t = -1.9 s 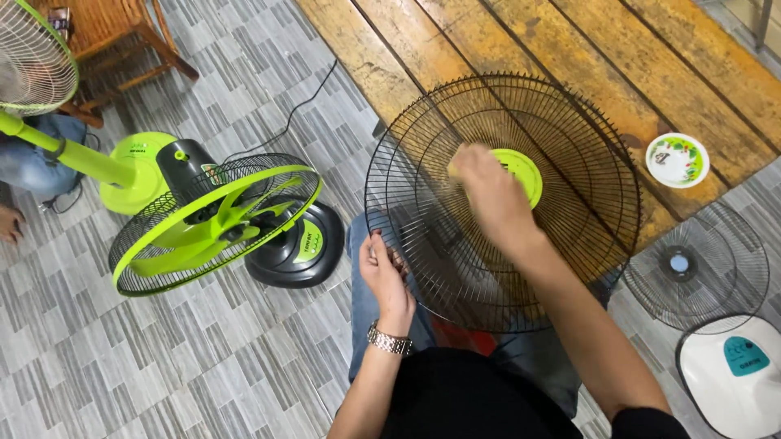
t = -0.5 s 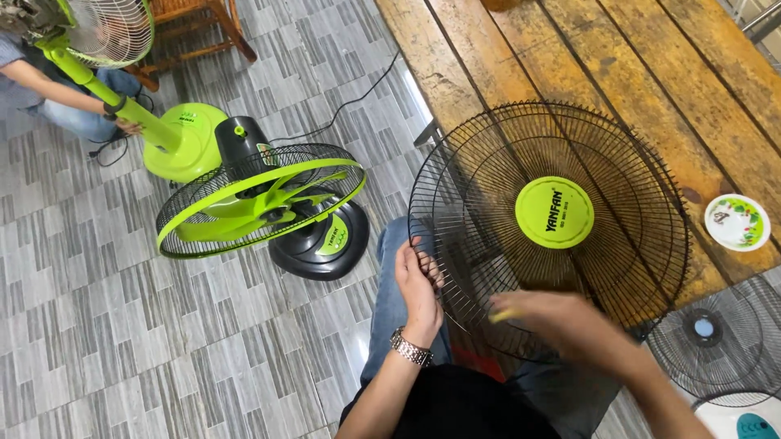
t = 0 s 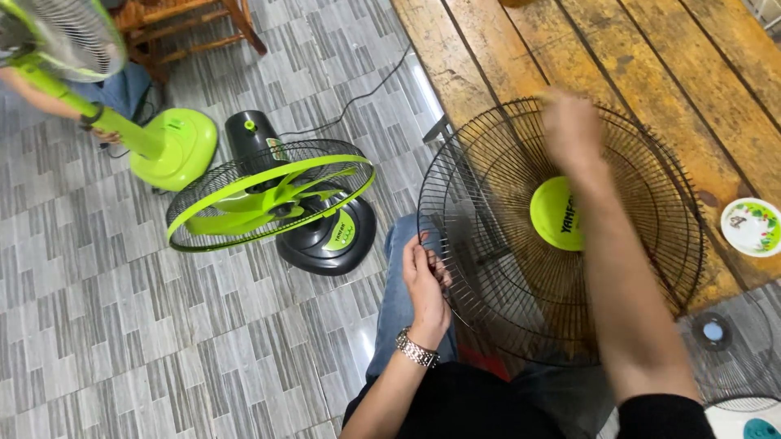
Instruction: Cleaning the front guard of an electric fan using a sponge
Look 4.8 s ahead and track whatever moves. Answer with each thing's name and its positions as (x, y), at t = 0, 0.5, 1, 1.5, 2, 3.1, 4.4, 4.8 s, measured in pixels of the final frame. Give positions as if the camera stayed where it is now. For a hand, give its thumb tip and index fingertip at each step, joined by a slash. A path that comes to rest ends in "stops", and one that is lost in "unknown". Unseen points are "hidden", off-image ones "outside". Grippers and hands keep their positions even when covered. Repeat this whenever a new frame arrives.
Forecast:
black wire fan guard with green hub: (561, 227) (556, 217) (558, 208) (561, 202) (569, 211) (572, 207) (559, 212) (557, 217)
round yellow sponge: (552, 96) (464, 221) (476, 108) (422, 147) (443, 171) (591, 332) (631, 258) (618, 154)
left hand: (415, 247)/(425, 234) (412, 239)/(419, 225) (419, 236)/(425, 209) (422, 228)/(422, 209) (424, 219)/(427, 202) (427, 218)/(442, 201) (425, 231)/(431, 239) (422, 234)/(429, 247)
right hand: (547, 109)/(541, 104) (466, 242)/(443, 223) (478, 116)/(469, 95) (435, 149)/(426, 152) (429, 193)/(418, 185) (601, 381)/(575, 349) (643, 279)/(648, 273) (624, 165)/(613, 144)

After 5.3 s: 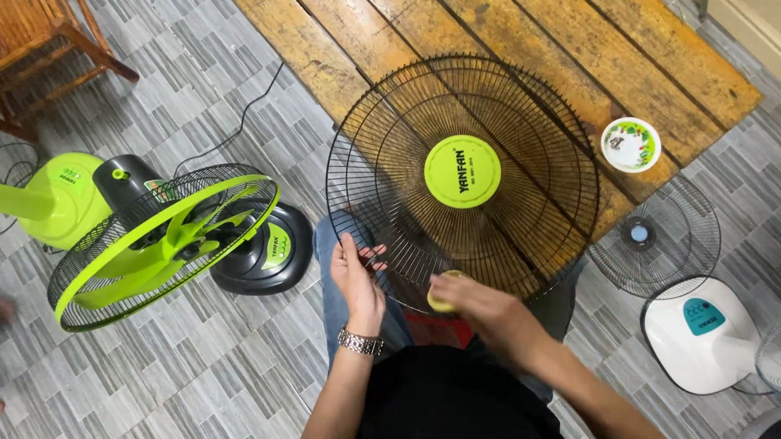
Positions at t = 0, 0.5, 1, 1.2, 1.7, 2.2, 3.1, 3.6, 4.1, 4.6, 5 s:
round yellow sponge: (444, 293) (453, 157) (496, 130) (472, 153) (488, 166) (457, 231) (457, 241) (480, 122) (409, 75) (359, 153) (366, 149)
right hand: (457, 304)/(428, 291) (453, 178)/(441, 155) (503, 140)/(494, 123) (480, 165)/(469, 143) (479, 189)/(466, 166) (470, 237)/(453, 219) (468, 257)/(446, 242) (491, 121)/(473, 100) (396, 89)/(394, 71) (361, 167)/(334, 160) (382, 141)/(358, 133)

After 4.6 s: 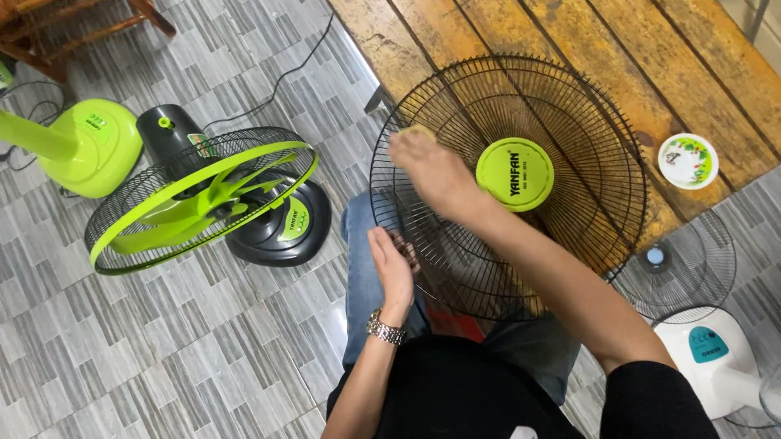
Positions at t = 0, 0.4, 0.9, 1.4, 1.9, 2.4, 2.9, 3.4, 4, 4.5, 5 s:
round yellow sponge: (415, 139) (425, 136) (464, 68) (399, 190) (553, 42) (406, 198) (570, 95) (484, 108) (469, 136) (407, 95) (465, 94)
left hand: (378, 227)/(382, 230) (376, 229)/(395, 235) (380, 229)/(395, 240) (379, 231)/(395, 240) (375, 230)/(393, 240) (374, 229)/(392, 241) (374, 227)/(392, 241) (375, 226)/(390, 243) (371, 224)/(389, 239) (371, 230)/(389, 247) (371, 228)/(388, 247)
right hand: (415, 153)/(388, 143) (445, 130)/(420, 119) (467, 52)/(457, 78) (405, 210)/(388, 198) (558, 50)/(548, 34) (407, 209)/(393, 209) (573, 90)/(564, 81) (494, 113)/(487, 106) (485, 143)/(473, 151) (418, 99)/(394, 99) (495, 96)/(456, 91)

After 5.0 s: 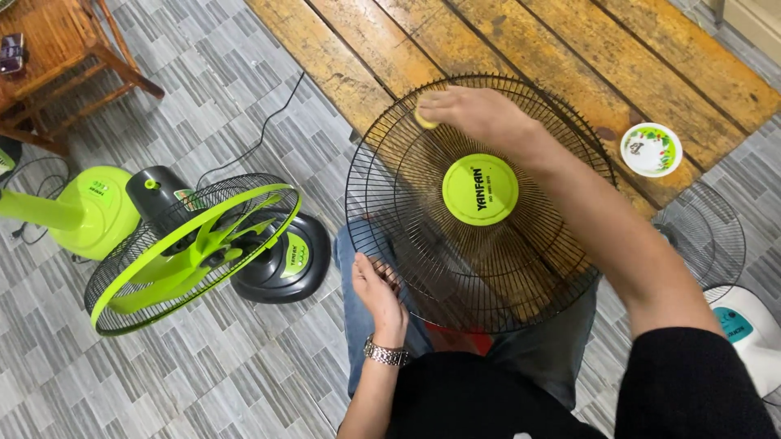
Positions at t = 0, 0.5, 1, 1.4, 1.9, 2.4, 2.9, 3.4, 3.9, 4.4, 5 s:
round yellow sponge: (426, 112) (568, 172) (615, 167) (486, 130) (527, 280) (547, 89) (568, 267) (550, 123) (511, 301) (534, 78) (570, 279)
left hand: (352, 253)/(372, 269) (356, 255)/(376, 267) (355, 249)/(374, 263) (352, 247)/(369, 263) (356, 239)/(373, 260) (358, 243)/(375, 259) (356, 241)/(373, 261) (360, 241)/(374, 261) (365, 244)/(382, 260) (348, 249)/(368, 261) (353, 245)/(372, 264)
right hand: (454, 110)/(417, 111) (592, 192)/(563, 166) (632, 181)/(625, 149) (502, 134)/(476, 123) (551, 293)/(533, 263) (559, 91)/(547, 81) (592, 276)/(569, 252) (560, 134)/(548, 117) (555, 322)/(518, 285) (546, 79)/(531, 68) (579, 313)/(572, 291)

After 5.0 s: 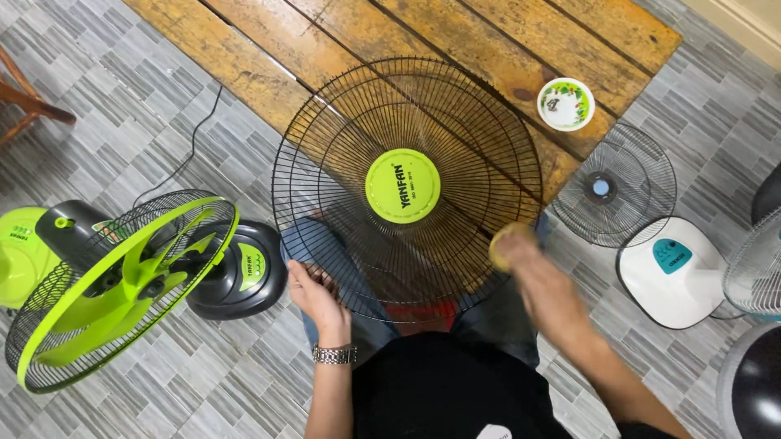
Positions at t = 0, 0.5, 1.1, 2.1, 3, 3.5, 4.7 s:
black wire fan guard with green hub: (405, 189) (392, 181) (367, 162) (375, 151) (363, 150) (371, 153) (350, 144)
round yellow sponge: (506, 246) (487, 72) (453, 257) (394, 252) (387, 289) (487, 142) (359, 310)
left hand: (285, 261)/(309, 275) (278, 261)/(301, 280) (264, 255)/(289, 270) (284, 241)/(300, 255) (274, 248)/(296, 262) (263, 230)/(280, 249) (272, 245)/(296, 260)
right hand: (520, 278)/(510, 258) (502, 79)/(483, 58) (474, 273)/(439, 253) (410, 260)/(397, 250) (392, 302)/(382, 290) (500, 156)/(492, 130) (371, 318)/(355, 308)

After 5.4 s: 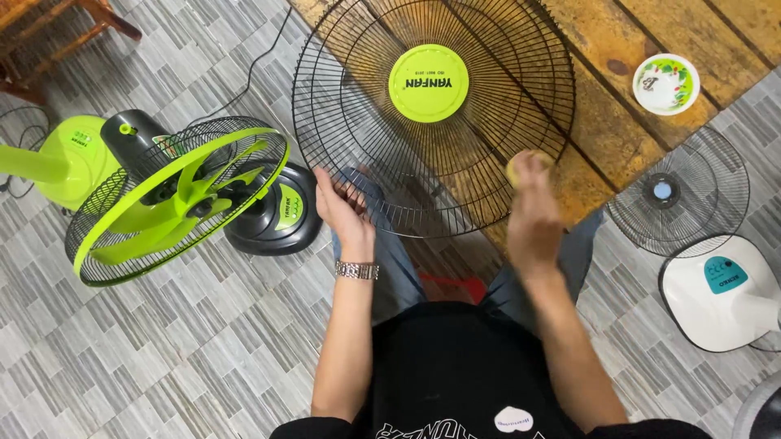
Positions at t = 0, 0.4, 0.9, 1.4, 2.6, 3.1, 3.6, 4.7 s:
black wire fan guard with green hub: (432, 98) (436, 98) (436, 107) (444, 109) (445, 126) (445, 131) stops
round yellow sponge: (525, 168) (469, 230) (433, 194) (563, 115) (484, 68) (423, 155) (422, 121) (465, 67)
left hand: (313, 167)/(330, 192) (331, 191)/(351, 209) (322, 186)/(344, 206) (318, 170)/(337, 197) (347, 201)/(353, 224) stops
right hand: (517, 189)/(516, 164) (485, 231)/(484, 219) (429, 203)/(416, 191) (566, 120)/(556, 108) (493, 75)/(480, 60) (427, 153)/(414, 153) (427, 133)/(414, 123) (469, 73)/(458, 60)

